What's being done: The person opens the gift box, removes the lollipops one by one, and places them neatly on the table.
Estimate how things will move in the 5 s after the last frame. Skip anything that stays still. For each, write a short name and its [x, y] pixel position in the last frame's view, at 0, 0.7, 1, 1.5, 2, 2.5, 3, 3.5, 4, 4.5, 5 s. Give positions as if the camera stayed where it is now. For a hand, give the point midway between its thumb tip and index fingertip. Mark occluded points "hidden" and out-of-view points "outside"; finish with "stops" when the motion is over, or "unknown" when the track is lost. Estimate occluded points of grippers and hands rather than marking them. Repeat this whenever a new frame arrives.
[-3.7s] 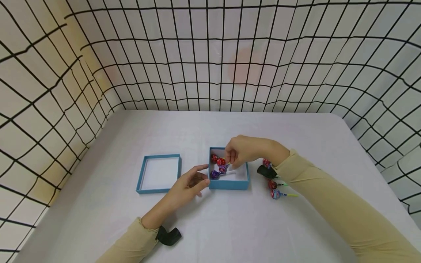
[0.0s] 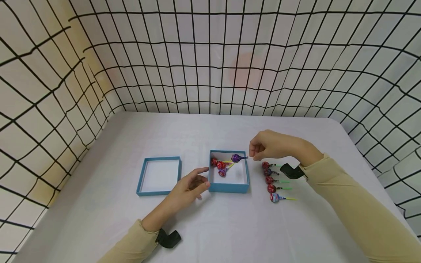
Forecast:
dark purple lollipop with white stick: [236, 158] [250, 153] [254, 151] [262, 151] [273, 153] [284, 157] [291, 163] [293, 169] stops
right hand: [256, 159] [269, 156] [272, 153] [280, 155] [291, 157] [301, 161] [308, 168] stops

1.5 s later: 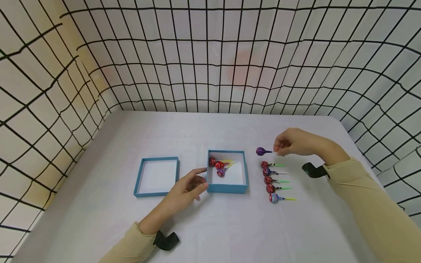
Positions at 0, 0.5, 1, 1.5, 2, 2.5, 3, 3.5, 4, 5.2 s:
dark purple lollipop with white stick: [261, 151] [273, 153] [283, 156] [291, 163] [293, 169] stops
right hand: [279, 154] [290, 156] [301, 161] [308, 167] [309, 171] [309, 172] [308, 172] [308, 170] [308, 168] [289, 154]

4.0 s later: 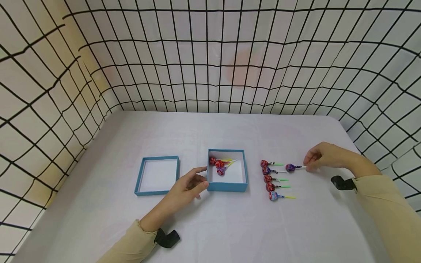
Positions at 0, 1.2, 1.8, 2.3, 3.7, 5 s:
right hand: [307, 167] [288, 152] [262, 152] [250, 154] [233, 166] [232, 173]

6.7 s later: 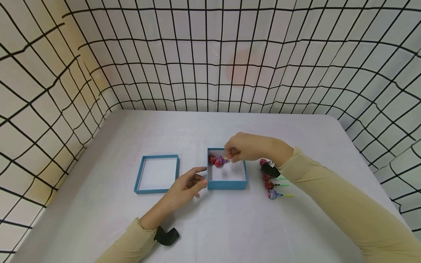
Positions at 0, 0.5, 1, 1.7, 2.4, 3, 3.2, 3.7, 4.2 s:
pink and purple lollipop with yellow stick: [221, 161] [234, 153] [245, 152] [261, 150] [277, 155] [288, 166] [290, 169] [292, 175] [291, 176]
right hand: [235, 162] [248, 156] [260, 156] [274, 155] [290, 160] [301, 170] [304, 173] [304, 177] [304, 177]

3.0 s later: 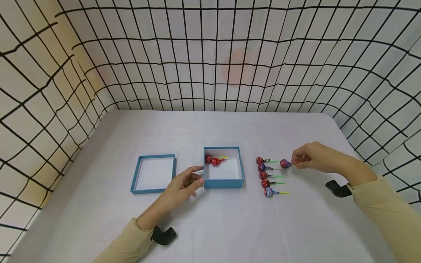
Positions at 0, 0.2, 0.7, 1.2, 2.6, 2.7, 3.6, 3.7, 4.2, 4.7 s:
pink and purple lollipop with yellow stick: [285, 164] [287, 167] [288, 172] [288, 173] [288, 172] [288, 172] hidden hidden hidden hidden
right hand: [297, 167] [300, 170] [301, 174] [300, 174] [285, 159] [280, 157] [244, 152] [241, 153] [232, 155] [224, 160]

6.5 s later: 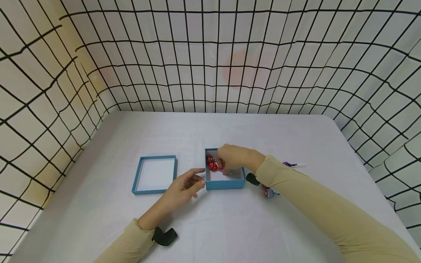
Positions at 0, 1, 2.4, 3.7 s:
bright red lollipop: [213, 167] [212, 163] [258, 153] [287, 170]
right hand: [225, 173] [227, 165] [271, 158] [298, 173]

